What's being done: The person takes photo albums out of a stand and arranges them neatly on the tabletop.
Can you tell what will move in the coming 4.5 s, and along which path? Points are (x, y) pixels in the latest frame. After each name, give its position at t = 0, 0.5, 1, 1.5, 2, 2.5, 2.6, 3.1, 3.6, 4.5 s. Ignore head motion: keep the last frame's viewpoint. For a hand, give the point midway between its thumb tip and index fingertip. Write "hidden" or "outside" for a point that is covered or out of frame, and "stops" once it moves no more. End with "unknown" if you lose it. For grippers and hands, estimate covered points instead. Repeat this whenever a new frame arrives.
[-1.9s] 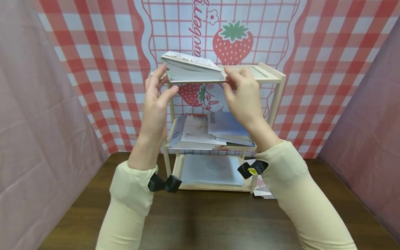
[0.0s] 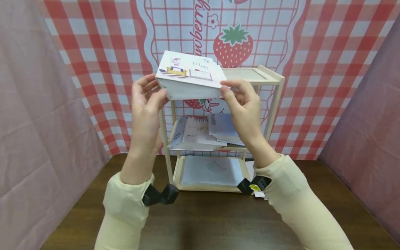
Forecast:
white photo album with room illustration: (191, 74) (191, 74) (191, 74) (192, 74) (191, 75) (191, 75) (191, 75) (191, 77) (189, 79) (181, 92)
left hand: (165, 83) (162, 86) (167, 90) (171, 94) (173, 98) (174, 99) (174, 100) (174, 102) (172, 105) (168, 118)
right hand: (226, 87) (226, 90) (225, 95) (223, 98) (225, 95) (227, 98) (224, 99) (223, 102) (221, 106) (216, 116)

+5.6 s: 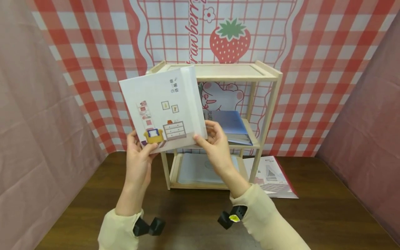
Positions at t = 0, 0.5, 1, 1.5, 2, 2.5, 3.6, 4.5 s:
white photo album with room illustration: (165, 109) (157, 116) (150, 121) (146, 126) (144, 134) (141, 142) (134, 148) (136, 159)
left hand: (154, 136) (151, 138) (147, 142) (144, 146) (141, 153) (137, 161) (127, 165) (125, 171)
right hand: (201, 129) (195, 134) (188, 137) (187, 141) (183, 149) (177, 154) (171, 164) (166, 177)

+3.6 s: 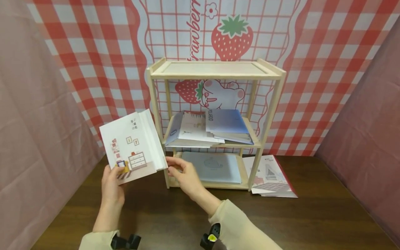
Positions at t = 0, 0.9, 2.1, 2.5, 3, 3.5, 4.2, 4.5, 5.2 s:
white photo album with room illustration: (134, 147) (136, 157) (136, 165) (137, 166) (138, 170) (140, 174) (142, 175) stops
left hand: (126, 164) (124, 169) (125, 174) (125, 174) (126, 176) (128, 177) (129, 177) (129, 178) (131, 180)
right hand: (171, 163) (166, 176) (163, 185) (164, 187) (164, 192) (165, 194) stops

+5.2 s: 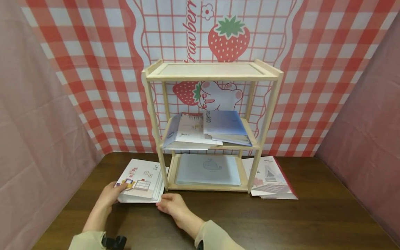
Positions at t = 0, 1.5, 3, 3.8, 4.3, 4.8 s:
white photo album with room illustration: (141, 181) (145, 171) (146, 169) (142, 171) stops
left hand: (129, 183) (130, 179) (131, 180) (142, 171) (153, 167) (169, 163)
right hand: (162, 199) (165, 192) (169, 191) (175, 184) (185, 178) (203, 172)

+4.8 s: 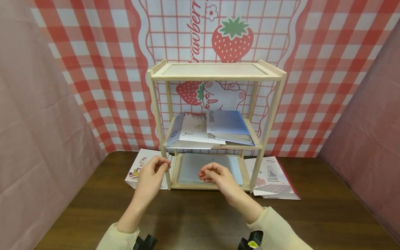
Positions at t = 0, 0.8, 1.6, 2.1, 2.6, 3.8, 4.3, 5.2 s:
blue Polaroid photo album: (228, 126) (228, 126) (228, 126) (228, 126) (228, 126) (230, 133) (229, 134) (232, 136)
left hand: (172, 162) (191, 154) (199, 141) (208, 134) (215, 131) (217, 140) stops
right hand: (206, 171) (232, 156) (256, 143) (257, 140) (253, 140) (259, 143) (256, 143) (259, 146)

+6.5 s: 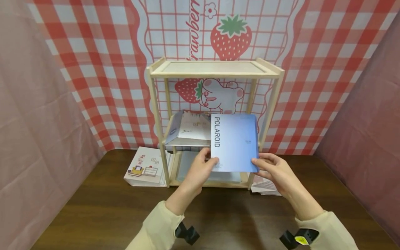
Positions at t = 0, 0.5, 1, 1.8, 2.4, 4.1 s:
blue Polaroid photo album: (234, 143) (235, 146) (235, 148) (236, 160) (242, 171) (269, 187)
left hand: (222, 154) (223, 157) (225, 159) (230, 167) (234, 178) (260, 193)
right hand: (259, 156) (257, 159) (257, 160) (259, 166) (261, 176) (290, 192)

